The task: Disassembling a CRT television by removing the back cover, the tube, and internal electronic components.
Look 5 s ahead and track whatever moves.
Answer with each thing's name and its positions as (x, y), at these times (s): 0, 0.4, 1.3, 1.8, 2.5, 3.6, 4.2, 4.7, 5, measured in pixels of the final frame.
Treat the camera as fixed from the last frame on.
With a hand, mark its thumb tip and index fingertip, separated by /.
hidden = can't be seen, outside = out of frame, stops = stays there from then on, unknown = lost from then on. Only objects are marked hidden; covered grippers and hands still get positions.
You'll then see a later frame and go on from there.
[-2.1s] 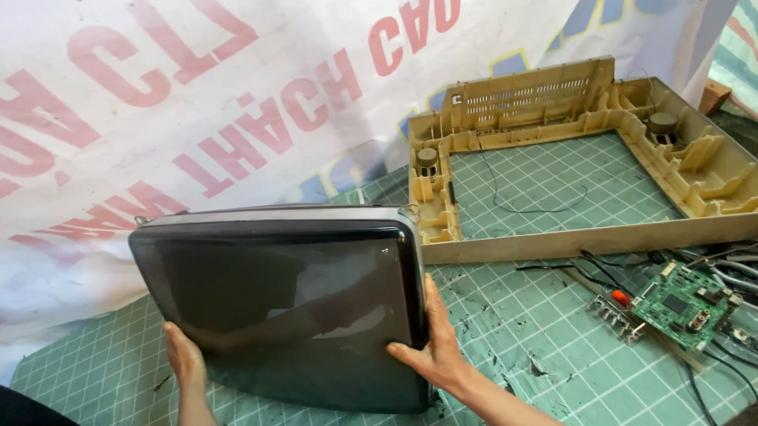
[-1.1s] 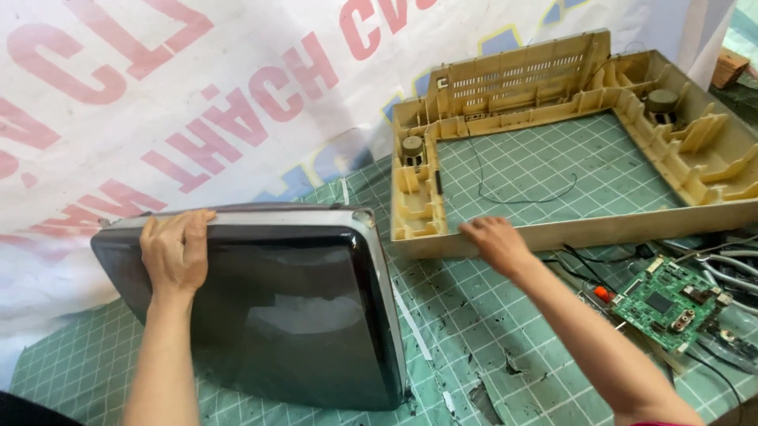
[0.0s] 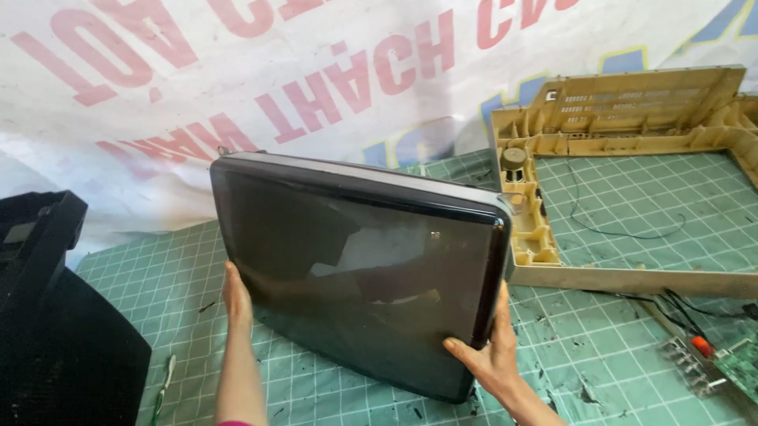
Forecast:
CRT picture tube: (359, 276) (358, 274) (356, 257) (363, 262) (350, 263) stops
blue cleaning rag: hidden hidden hidden hidden hidden outside outside (507, 306) (490, 309)
left hand: (228, 262)/(241, 263) (225, 269)/(243, 271) (228, 273)/(236, 281) outside/(321, 402) outside outside outside outside outside
right hand: (449, 338)/(504, 279) (448, 334)/(498, 272) (448, 313)/(499, 249) (466, 316)/(501, 261) (417, 409)/(420, 412) outside outside (522, 328)/(526, 303) (503, 336)/(485, 310)

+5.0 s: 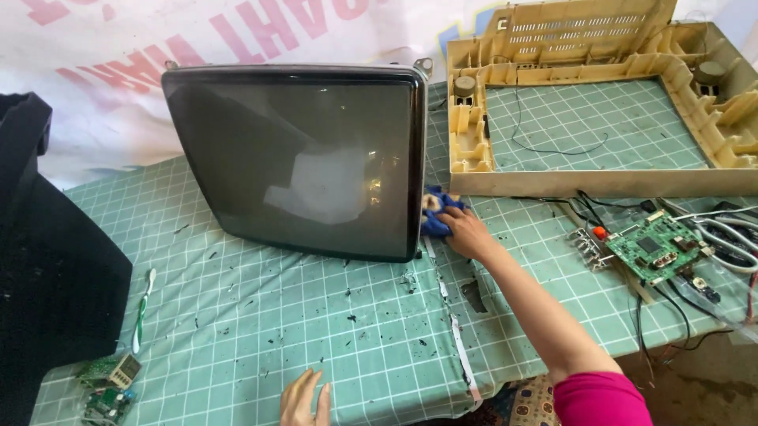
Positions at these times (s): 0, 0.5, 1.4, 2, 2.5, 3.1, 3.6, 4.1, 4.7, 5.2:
blue cleaning rag: (438, 213) (492, 210) (437, 266) (523, 268) (474, 244) (388, 297) (426, 303) (405, 310) (349, 314) (292, 299)
left hand: (327, 388)/(321, 371) (333, 387)/(326, 372) (337, 382)/(331, 366) (343, 374)/(337, 360) (335, 374)/(330, 360) (336, 374)/(331, 359) (398, 368)/(373, 338) (446, 347)/(423, 306) (362, 314)/(368, 310) (302, 295)/(312, 292)
right hand: (448, 235)/(434, 215) (510, 227)/(502, 193) (425, 274)/(420, 266) (510, 300)/(524, 256) (494, 274)/(488, 254) (391, 334)/(370, 294) (433, 347)/(424, 302) (464, 328)/(472, 295) (463, 331)/(465, 305) (478, 335)/(478, 308)

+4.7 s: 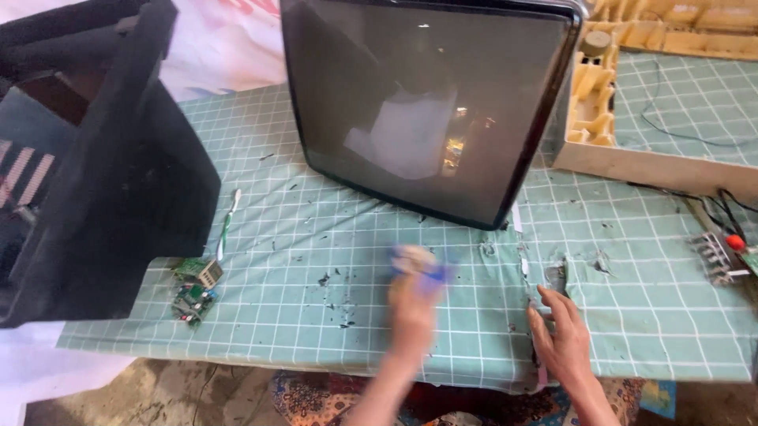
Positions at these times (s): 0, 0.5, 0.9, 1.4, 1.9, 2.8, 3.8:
CRT picture tube: (422, 106) (422, 106) (422, 106) (422, 106) (406, 101) (421, 104) (441, 107)
blue cleaning rag: (416, 270) (360, 244) (385, 224) (383, 220) (291, 239) (282, 244) (282, 244)
left hand: (438, 272)/(445, 270) (377, 241)/(386, 241) (382, 222)/(395, 225) (375, 221)/(386, 221) (303, 212)/(289, 198) (308, 123)/(297, 134) (316, 183)/(299, 172)
right hand: (532, 313)/(540, 288) (548, 321)/(554, 294) (567, 323)/(574, 300) (512, 236)/(529, 204) (505, 162)/(551, 133) (508, 163)/(547, 133) (571, 158)/(571, 152)

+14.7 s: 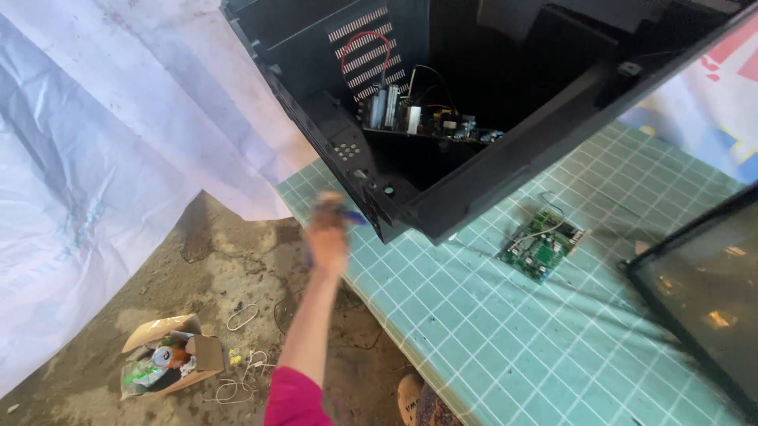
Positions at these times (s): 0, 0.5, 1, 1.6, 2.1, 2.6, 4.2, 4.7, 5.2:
CRT picture tube: (717, 302) (717, 302) (717, 302) (717, 302) (717, 302) (717, 302) outside outside outside
blue cleaning rag: (329, 222) (292, 216) (542, 303) outside outside outside outside stops
left hand: (341, 211)/(354, 212) (307, 222)/(304, 209) (534, 321)/(551, 312) outside outside outside unknown

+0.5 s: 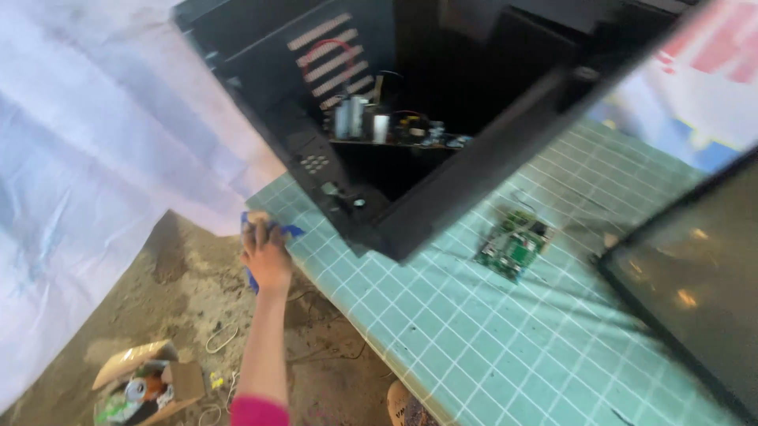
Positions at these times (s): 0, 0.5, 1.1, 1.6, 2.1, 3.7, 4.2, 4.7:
CRT picture tube: (701, 278) (701, 278) (701, 278) (701, 278) (701, 278) outside outside (735, 243)
blue cleaning rag: (265, 239) (531, 320) outside outside outside outside stops
left hand: (283, 242)/(278, 230) (524, 335)/(540, 325) outside outside outside unknown

